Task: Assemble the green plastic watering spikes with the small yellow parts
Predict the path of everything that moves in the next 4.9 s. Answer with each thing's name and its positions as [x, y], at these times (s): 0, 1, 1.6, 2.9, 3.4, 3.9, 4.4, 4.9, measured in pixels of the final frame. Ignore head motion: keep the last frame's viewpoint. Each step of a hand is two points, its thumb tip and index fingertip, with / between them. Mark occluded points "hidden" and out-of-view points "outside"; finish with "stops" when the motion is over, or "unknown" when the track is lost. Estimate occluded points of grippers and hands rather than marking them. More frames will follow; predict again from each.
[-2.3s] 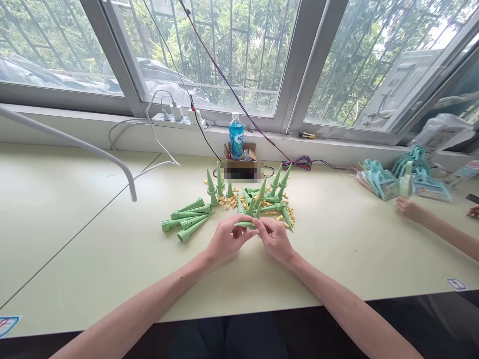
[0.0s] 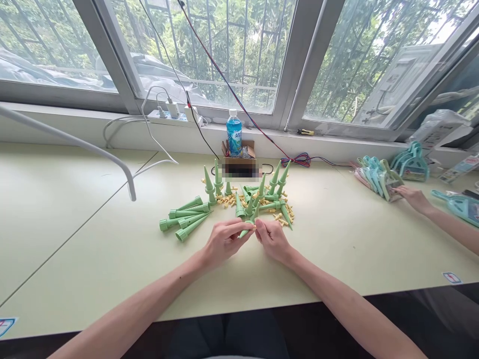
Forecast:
green plastic watering spike: [245, 230] [242, 222] [241, 211] [240, 211] [240, 211] [242, 220] stops
left hand: [251, 231]/[255, 231] [251, 226]/[249, 229] [248, 224]/[244, 229] [246, 223]/[244, 222] [246, 223]/[240, 234] [256, 237]/[251, 245] [258, 244]/[238, 252] [257, 239]/[241, 251]
right hand: [257, 220]/[261, 240] [259, 216]/[263, 235] [279, 198]/[279, 212] [272, 212]/[268, 209] [273, 212]/[267, 212] [273, 213]/[267, 213] [271, 214]/[267, 216] [269, 206]/[269, 211]

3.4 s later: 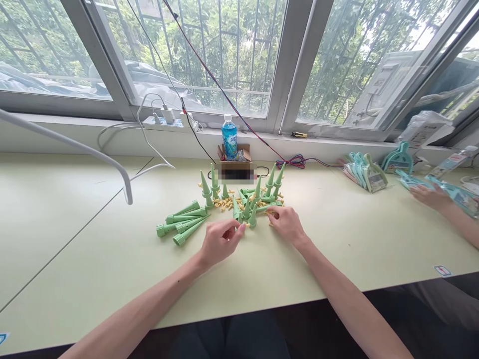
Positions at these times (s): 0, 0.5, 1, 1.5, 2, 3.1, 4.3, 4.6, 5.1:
green plastic watering spike: [237, 214] [240, 223] stops
small yellow valve screw: hidden hidden [266, 214] [264, 207] [254, 219] [249, 227] [250, 225] [253, 220] [253, 219]
left hand: [243, 226]/[238, 237] [254, 239]/[250, 248] [256, 246]/[237, 256] [255, 242]/[240, 254] [245, 234]/[248, 224] [245, 228]/[246, 231] [242, 225]/[240, 229] [243, 221]/[237, 217] [249, 228]/[237, 234]
right hand: [270, 214]/[265, 214] [271, 215]/[264, 215] [268, 216]/[264, 218] [266, 209]/[266, 213] [258, 221]/[256, 223] [251, 229]/[248, 230] [255, 223]/[251, 229] [258, 220]/[254, 226] [257, 221]/[253, 224]

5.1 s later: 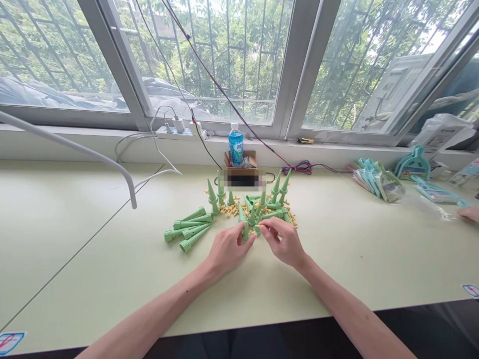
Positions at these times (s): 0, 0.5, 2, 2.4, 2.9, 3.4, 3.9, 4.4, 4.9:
small yellow valve screw: [259, 225] [260, 225] [256, 232] [254, 234] stops
left hand: [255, 234]/[243, 240] [254, 236]/[242, 245] [249, 223]/[237, 239] [250, 223]/[239, 240] [251, 223]/[240, 240] [250, 224]/[241, 240] [252, 228]/[238, 243] stops
right hand: [263, 228]/[259, 230] [262, 230]/[260, 229] [260, 233]/[259, 237] [257, 235]/[255, 235] [255, 238]/[252, 237] [255, 237]/[253, 237] [255, 234]/[266, 247] [254, 240]/[253, 241] [254, 237]/[267, 249]

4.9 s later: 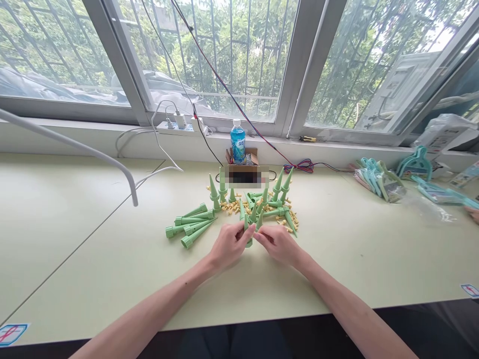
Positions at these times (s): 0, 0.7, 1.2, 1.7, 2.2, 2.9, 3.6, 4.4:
right hand: [255, 234]/[268, 246] [255, 237]/[259, 243] [253, 238]/[254, 238] [255, 235]/[266, 246] [255, 234]/[270, 246] [255, 235]/[257, 238] [256, 234]/[270, 246] [255, 236]/[262, 244]

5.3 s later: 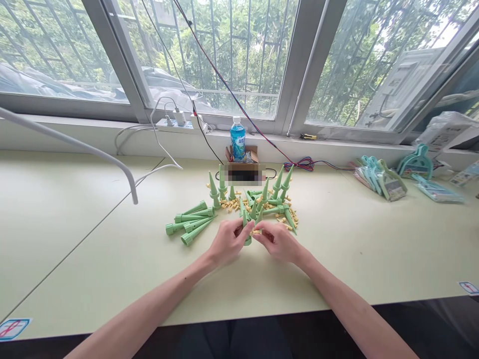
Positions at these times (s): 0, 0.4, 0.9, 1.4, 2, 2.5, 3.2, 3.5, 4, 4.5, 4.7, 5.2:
left hand: [253, 224]/[239, 238] [254, 226]/[240, 239] [253, 224]/[239, 238] [254, 224]/[239, 238] [254, 225]/[241, 238] [254, 224]/[239, 238] [253, 224]/[238, 238] [254, 224]/[244, 237] [256, 228]/[249, 238] stops
right hand: [255, 235]/[255, 237] [255, 232]/[267, 245] [255, 235]/[254, 237] [254, 236]/[254, 237] [255, 235]/[257, 241] [254, 238]/[253, 236] [254, 234]/[264, 243] [255, 235]/[255, 238] [255, 235]/[268, 245] [252, 238]/[256, 238] [253, 237]/[260, 240] [253, 238]/[263, 244]

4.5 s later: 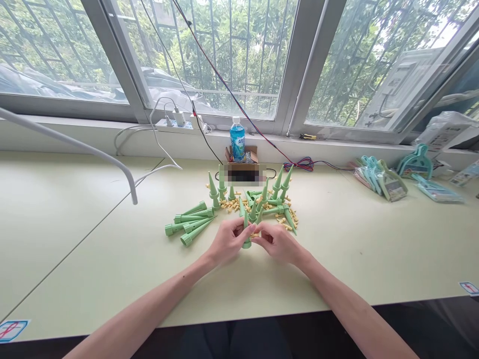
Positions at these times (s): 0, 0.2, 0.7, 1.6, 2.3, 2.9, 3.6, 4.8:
green plastic watering spike: [246, 229] [246, 229] [247, 231] [245, 229] [245, 230] [247, 230] [249, 230] [248, 239]
left hand: [256, 227]/[251, 236] [257, 228]/[250, 237] [257, 229]/[251, 238] [257, 224]/[247, 237] [257, 227]/[247, 239] [257, 229]/[250, 239] [249, 219]/[255, 231] [254, 224]/[249, 244]
right hand: [252, 239]/[256, 238] [252, 238]/[259, 241] [253, 238]/[263, 245] [255, 237]/[268, 244] [255, 237]/[270, 245] [255, 236]/[270, 245] [254, 238]/[273, 246] [245, 248]/[259, 254]

